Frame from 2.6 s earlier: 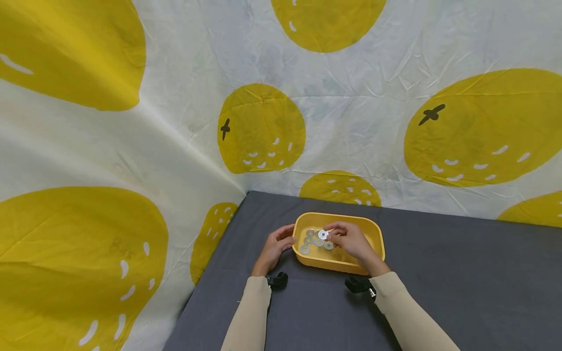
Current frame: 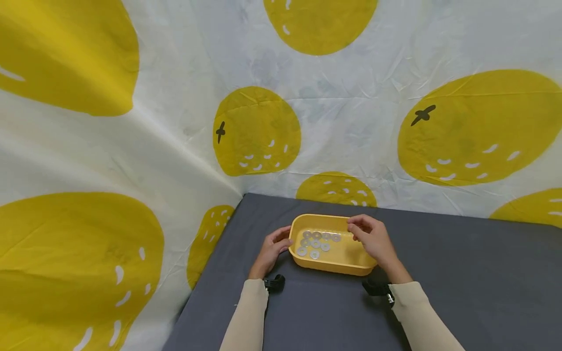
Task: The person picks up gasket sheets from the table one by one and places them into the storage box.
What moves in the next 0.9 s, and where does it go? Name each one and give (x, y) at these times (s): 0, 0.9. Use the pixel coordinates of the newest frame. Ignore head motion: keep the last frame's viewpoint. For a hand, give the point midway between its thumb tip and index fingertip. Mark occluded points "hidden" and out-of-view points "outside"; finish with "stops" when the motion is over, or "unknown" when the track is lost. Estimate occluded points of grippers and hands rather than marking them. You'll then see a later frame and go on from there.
right hand: (354, 226) (416, 235)

